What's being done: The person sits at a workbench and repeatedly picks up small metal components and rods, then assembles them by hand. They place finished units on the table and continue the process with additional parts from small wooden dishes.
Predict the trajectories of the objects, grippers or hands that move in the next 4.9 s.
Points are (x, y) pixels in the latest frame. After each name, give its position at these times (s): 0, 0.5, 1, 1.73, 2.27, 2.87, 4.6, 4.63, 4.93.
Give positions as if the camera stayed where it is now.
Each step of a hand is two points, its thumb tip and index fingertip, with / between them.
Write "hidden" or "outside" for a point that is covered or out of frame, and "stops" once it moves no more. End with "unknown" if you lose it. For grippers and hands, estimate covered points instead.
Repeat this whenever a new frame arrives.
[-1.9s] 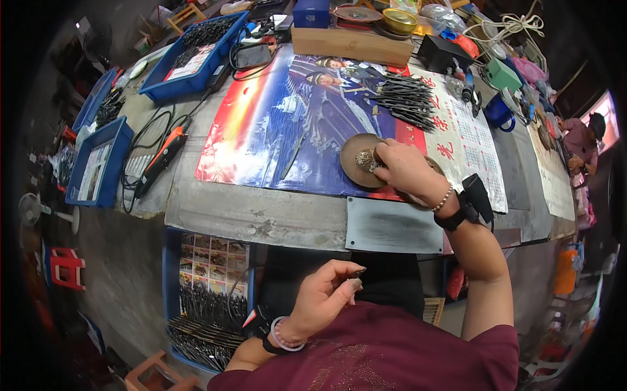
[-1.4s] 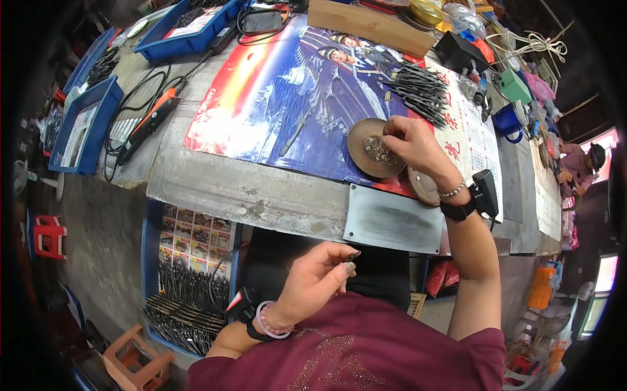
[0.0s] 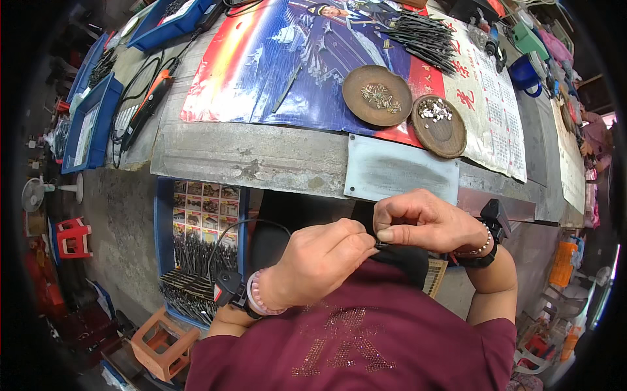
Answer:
thin black rod: (379, 245) (376, 248) (388, 239) (401, 223) (377, 231) (375, 221) (398, 232) (394, 234) (384, 230)
left hand: (368, 250)/(369, 241) (360, 258)/(370, 247) (370, 242)/(381, 228) (389, 231)/(390, 220) (367, 236)/(376, 224) (367, 228)/(374, 214) (382, 252)/(389, 235) (381, 252)/(388, 236) (375, 250)/(384, 228)
right hand: (383, 238)/(386, 239) (385, 269)/(395, 254) (399, 251)/(404, 231) (438, 133)/(439, 116) (450, 133)/(447, 123) (438, 160)/(441, 149) (380, 235)/(384, 238) (377, 237)/(381, 240) (422, 195)/(450, 170)

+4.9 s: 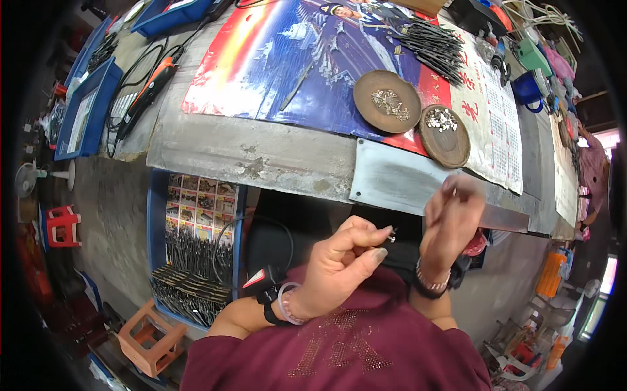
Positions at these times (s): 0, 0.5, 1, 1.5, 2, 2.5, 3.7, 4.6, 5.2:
thin black rod: (390, 237) (384, 238) (401, 225) (442, 190) (409, 182) (444, 195) (410, 224) (403, 232) (396, 230)
left hand: (379, 256)/(390, 234) (371, 255)/(373, 234) (388, 233)/(399, 214) (428, 191)/(441, 187) (384, 182)/(409, 180) (416, 196)/(438, 192) (402, 236)/(413, 212) (388, 246)/(399, 224) (383, 245)/(393, 224)
right hand: (430, 205)/(456, 181) (378, 244)/(418, 213) (424, 232)/(427, 234) (353, 258)/(356, 252) (357, 254)/(356, 250) (351, 255)/(353, 250) (408, 222)/(417, 224) (408, 230)/(408, 228) (396, 234)/(404, 231)

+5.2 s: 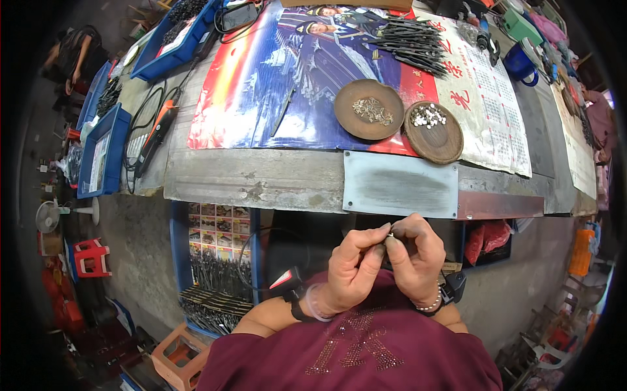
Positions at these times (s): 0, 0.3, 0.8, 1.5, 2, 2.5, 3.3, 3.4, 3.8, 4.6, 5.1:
thin black rod: (389, 235) (390, 232) (378, 221) (385, 235) (378, 231) (272, 93) hidden hidden hidden hidden (278, 114)
thin black rod: hidden hidden hidden hidden hidden hidden hidden hidden (408, 73) (448, 84) (325, 170)
left hand: (379, 249)/(385, 229) (377, 248)/(385, 228) (370, 238)/(378, 207) (377, 255)/(385, 219) (369, 244)/(379, 215) (273, 99)/(272, 94) (305, 90)/(299, 68) (337, 79)/(338, 65) (407, 76)/(406, 69) (432, 93)/(429, 89) (322, 184)/(322, 150)
right hand: (389, 238)/(395, 234) (383, 234)/(392, 232) (375, 238)/(383, 225) (392, 231)/(392, 229) (383, 228)/(382, 227) (412, 198)/(407, 199) (386, 215)/(392, 208) (382, 217)/(388, 209) (377, 219)/(383, 211) (400, 209)/(403, 207) (535, 301)/(495, 287)

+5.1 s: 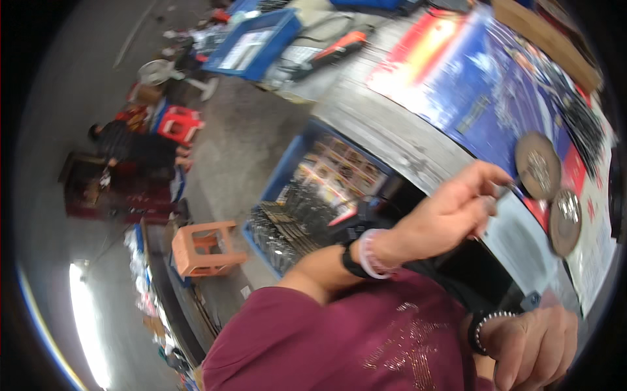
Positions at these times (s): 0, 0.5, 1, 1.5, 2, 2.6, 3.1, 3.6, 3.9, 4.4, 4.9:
thin black rod: (500, 195) (499, 215) (486, 226) (497, 221) (499, 234) (501, 243) (502, 245) (503, 245) (501, 244) (502, 248) (488, 260)
left hand: (492, 205)/(505, 177) (481, 231)/(497, 209) (480, 235)/(492, 224) (487, 237)/(498, 225) (488, 245)/(499, 235) (490, 254)/(502, 243) (491, 254)/(500, 246) (490, 255)/(501, 245) (489, 256)/(501, 246) (492, 259)/(504, 250) (481, 265)/(492, 259)

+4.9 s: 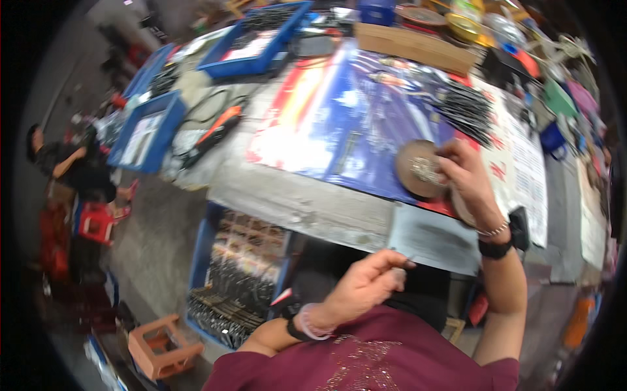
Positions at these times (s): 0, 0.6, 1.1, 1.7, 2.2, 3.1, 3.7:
thin black rod: (405, 267) (414, 292) (416, 297) (416, 306) (412, 297) (406, 282) (395, 286)
left hand: (399, 274)/(409, 264) (410, 296)/(409, 287) (411, 301)/(408, 293) (410, 311)/(403, 300) (411, 300)/(419, 286) (399, 287)/(410, 278) (387, 288)/(397, 279)
right hand: (441, 160)/(436, 157) (423, 268)/(425, 262) (421, 282)/(420, 276) (419, 300)/(423, 296) (417, 321)/(420, 297) (481, 248)/(483, 246) (471, 199)/(476, 195)

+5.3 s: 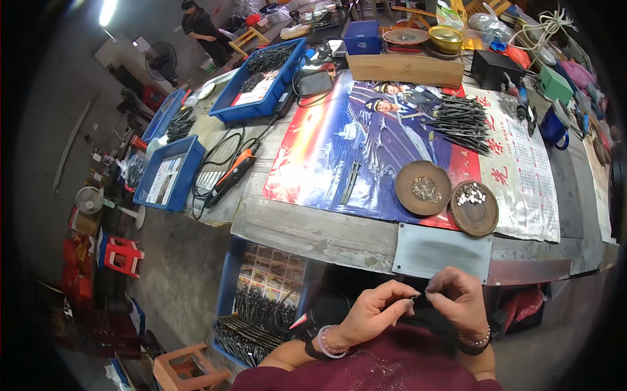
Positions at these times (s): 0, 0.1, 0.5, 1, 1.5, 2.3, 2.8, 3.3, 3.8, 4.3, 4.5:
thin black rod: (412, 298) (411, 299) (404, 295) (399, 291) (403, 289) (413, 296) (425, 294) (424, 292) (431, 300) (413, 300) (407, 299)
left hand: (406, 304)/(416, 294) (404, 305)/(414, 295) (398, 300)/(407, 289) (394, 295)/(403, 284) (397, 296)/(405, 284) (403, 306)/(415, 291) (413, 307)/(422, 293) (414, 307)/(421, 291) (415, 313)/(424, 298) (405, 315)/(411, 300) (401, 312)/(406, 298)
right hand: (430, 294)/(435, 290) (428, 296)/(430, 291) (420, 300)/(424, 296) (416, 300)/(422, 294) (417, 300)/(418, 293) (412, 301)/(419, 299) (422, 299)/(432, 293) (421, 296)/(429, 292) (422, 299)/(420, 307) (427, 283)/(466, 254) (417, 288)/(452, 259)

